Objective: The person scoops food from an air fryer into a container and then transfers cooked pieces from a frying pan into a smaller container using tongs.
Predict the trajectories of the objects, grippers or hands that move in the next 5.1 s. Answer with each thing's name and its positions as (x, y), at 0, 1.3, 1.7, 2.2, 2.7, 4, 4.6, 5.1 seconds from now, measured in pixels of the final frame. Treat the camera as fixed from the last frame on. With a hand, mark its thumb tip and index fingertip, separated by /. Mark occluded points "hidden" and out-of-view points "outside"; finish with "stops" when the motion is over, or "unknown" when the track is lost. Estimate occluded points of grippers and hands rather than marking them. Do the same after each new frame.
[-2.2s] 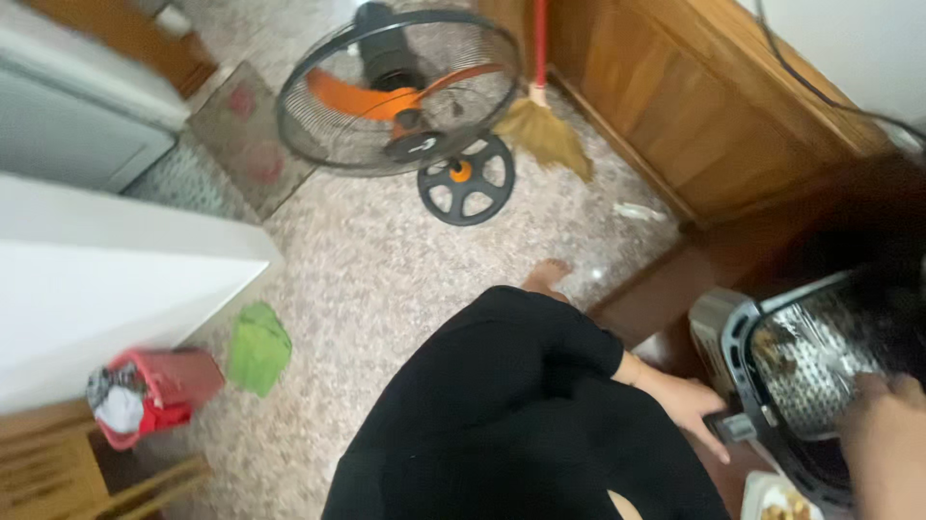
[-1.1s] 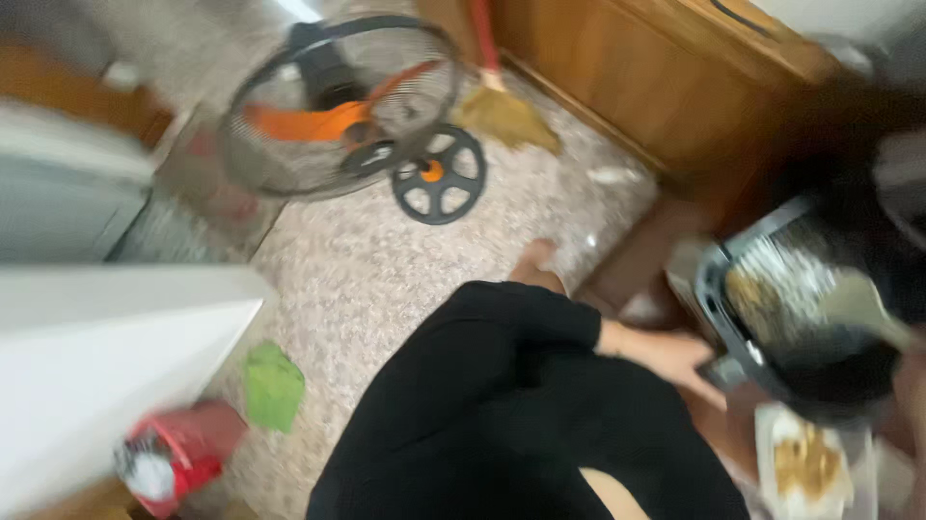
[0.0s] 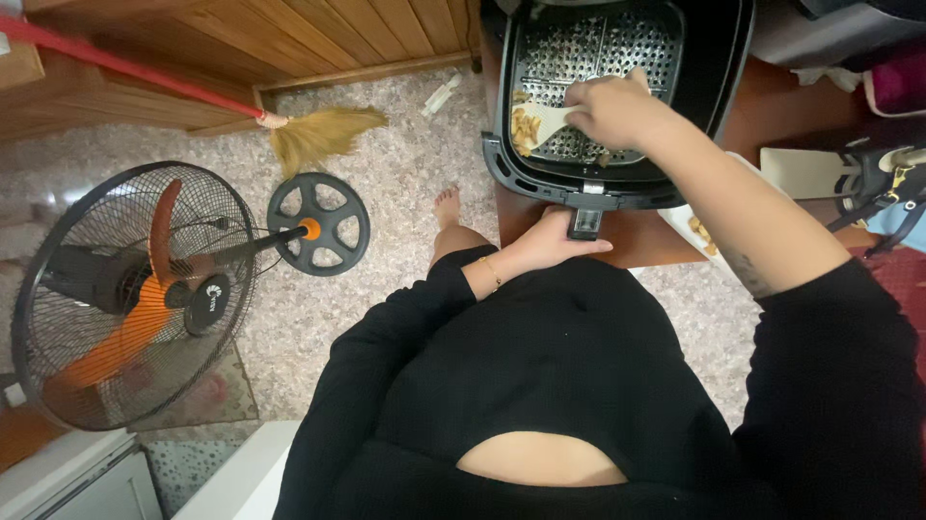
white plastic rice paddle: (550, 121) (653, 109) (767, 202) (812, 229) (608, 77) (580, 128) (551, 110) (563, 101)
left hand: (616, 251)/(581, 242) (608, 251)/(588, 248) (602, 247)/(587, 246) (601, 247)/(585, 245) (617, 252)/(598, 243) (619, 250)/(603, 216) (618, 249)/(587, 238) (612, 249)/(592, 238)
right hand: (566, 122)/(570, 117) (698, 116)/(695, 121) (807, 226)/(795, 231) (836, 261)/(831, 246) (641, 81)/(645, 96) (622, 116)/(623, 118) (590, 111)/(583, 110) (612, 104)/(606, 105)

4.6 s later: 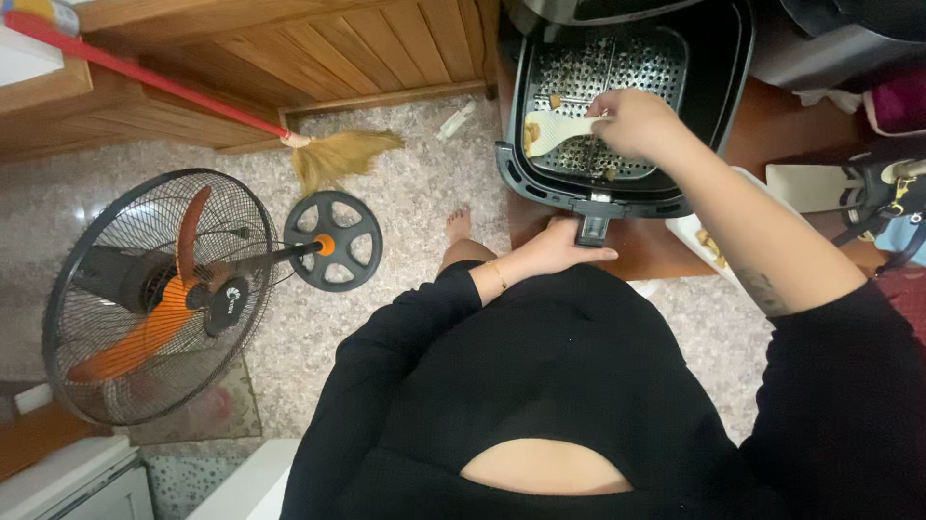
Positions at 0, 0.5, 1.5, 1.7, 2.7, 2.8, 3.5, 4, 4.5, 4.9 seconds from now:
black air fryer basket: (615, 113) (616, 114) (609, 119) (607, 123) (609, 128) (609, 128) (613, 125) (606, 133) (582, 153) (583, 149)
white plastic rice paddle: (558, 131) (569, 123) (755, 183) (789, 230) (561, 117) (555, 135) (572, 127) (609, 144) (605, 139) (599, 127)
right hand: (595, 133)/(588, 132) (615, 126)/(610, 127) (803, 218)/(790, 216) (828, 262)/(822, 257) (593, 109)/(590, 104) (584, 125)/(581, 124) (615, 126)/(615, 125) (642, 124)/(648, 132) (618, 118)/(623, 120) (613, 108)/(621, 117)

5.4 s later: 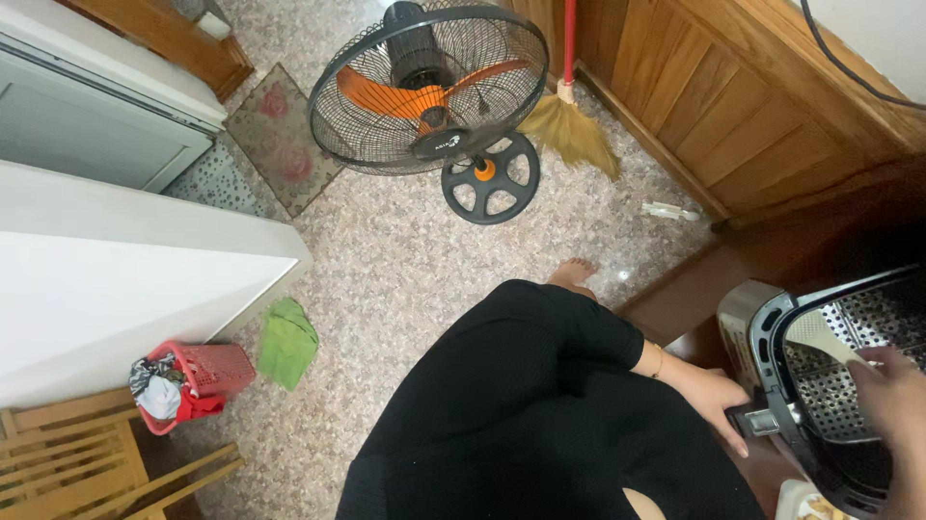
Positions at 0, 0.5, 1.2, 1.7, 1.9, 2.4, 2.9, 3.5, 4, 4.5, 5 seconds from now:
black air fryer basket: (846, 376) (852, 384) (890, 397) (870, 375) (873, 378) (869, 380) (859, 376) (860, 380) (865, 382) (875, 379) (894, 367)
white plastic rice paddle: (825, 337) (849, 338) outside outside outside (820, 348) (823, 408) (795, 334) (834, 351) outside outside
left hand: (750, 471)/(730, 439) (756, 471)/(731, 438) (744, 466)/(732, 446) (737, 455)/(723, 439) (737, 457)/(721, 439) (732, 459)/(714, 435) (726, 456)/(713, 432) (728, 458)/(713, 432) (730, 456)/(715, 434) (740, 460)/(727, 440) (784, 443)/(776, 431)
right hand: (846, 356)/(851, 349) (893, 375)/(896, 368) outside outside outside (875, 394)/(876, 381) (876, 434)/(869, 428) (857, 373)/(841, 358) (898, 402)/(893, 391) outside outside

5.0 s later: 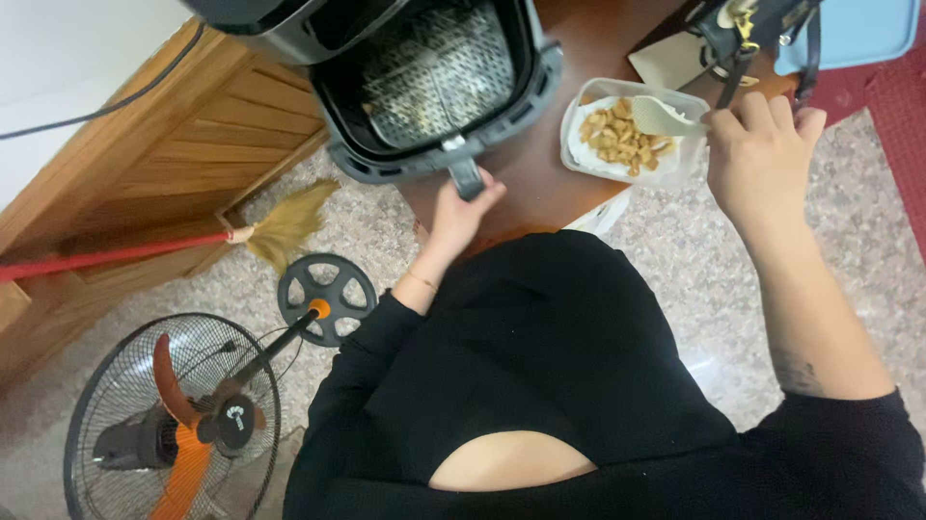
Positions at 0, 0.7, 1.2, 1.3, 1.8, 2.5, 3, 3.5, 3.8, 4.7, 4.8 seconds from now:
black air fryer basket: (434, 84) (407, 34) (424, 22) (425, 22) (419, 36) (419, 36) (419, 36) hidden hidden hidden hidden
white plastic rice paddle: (666, 120) (662, 127) (621, 136) (643, 154) stops
left hand: (502, 189)/(489, 196) (468, 95)/(458, 86) (472, 64)/(459, 68) (472, 61)/(456, 74) (574, 197)/(557, 175) outside outside outside outside outside outside
right hand: (730, 129)/(718, 129) (705, 156)/(705, 146) (649, 200)/(663, 181) (657, 229)/(671, 214) (731, 366)/(735, 352) outside outside outside outside outside outside

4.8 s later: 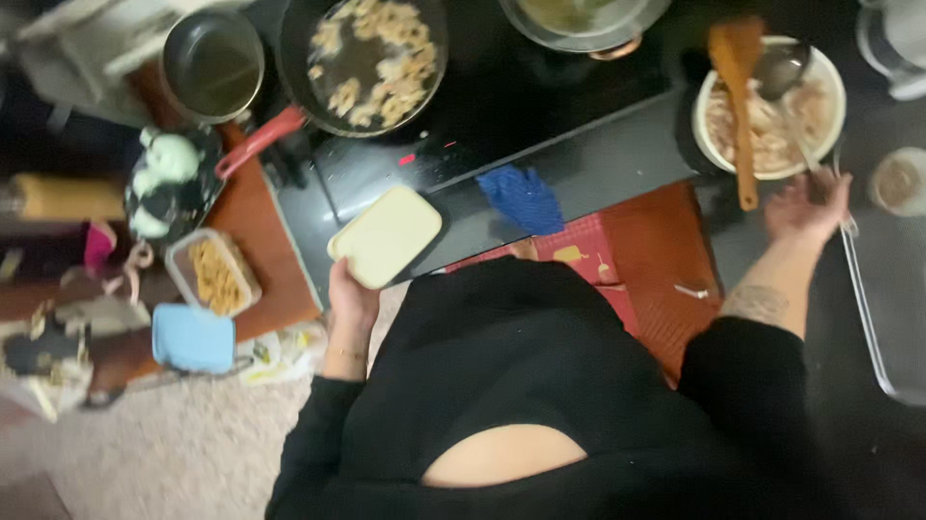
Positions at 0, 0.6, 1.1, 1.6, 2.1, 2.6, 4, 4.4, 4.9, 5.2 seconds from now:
cream rectangular container lid: (386, 235) (397, 213) (417, 196) (422, 209) (418, 208) (409, 202) (404, 198) (406, 197) (392, 203) (604, 225)
metal ladle: (789, 108) (609, 47) outside (377, 3) (406, 5) (402, 77) (388, 134) (386, 132) (372, 138) (680, 203)
left hand: (348, 260)/(354, 240) (356, 243)/(366, 222) (371, 222)/(382, 206) (375, 231)/(385, 211) (369, 231)/(379, 214) (358, 221)/(370, 206) (352, 217)/(364, 202) (354, 218)/(365, 203) (344, 223)/(358, 213) (557, 201)/(573, 198)
right hand: (856, 165)/(817, 171) (853, 163)/(850, 133) (502, 24)/(485, 34) (426, 9)/(381, 28) (430, 35)/(418, 33) (440, 92)/(427, 89) (429, 186)/(423, 187) (426, 185)/(420, 186) (425, 188)/(416, 184) (682, 262)/(677, 255)

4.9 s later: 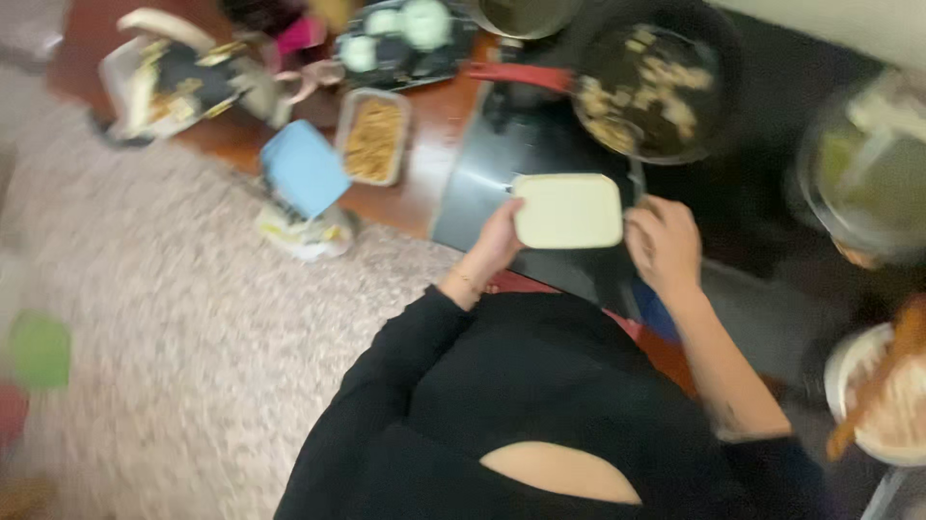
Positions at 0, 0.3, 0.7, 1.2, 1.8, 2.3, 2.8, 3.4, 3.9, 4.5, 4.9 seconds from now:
cream rectangular container lid: (567, 211) (725, 374) (720, 359) (563, 216) (572, 208) (567, 208) (577, 190) (633, 137) (623, 133) (593, 137) (548, 153)
metal ladle: (634, 162) (844, 428) (848, 421) (670, 180) (666, 149) (661, 141) (697, 138) (724, 125) (712, 130) (703, 104) (742, 102)
left hand: (534, 197)/(541, 196) (710, 328)/(719, 335) (704, 320)/(712, 329) (527, 204)/(536, 200) (531, 193)/(544, 190) (526, 193)/(538, 190) (534, 185)/(547, 176) (590, 135)/(597, 119) (576, 130)/(581, 117) (544, 142)/(549, 126) (504, 169)/(510, 150)
right hand: (636, 232)/(634, 224) (785, 463)/(785, 454) (792, 462)/(790, 457) (661, 244)/(661, 234) (672, 207)/(669, 202) (720, 171)/(708, 173) (761, 167)/(749, 169) (814, 158)/(791, 165) (721, 226)/(711, 222) (748, 210)/(721, 210) (768, 147)/(752, 150)

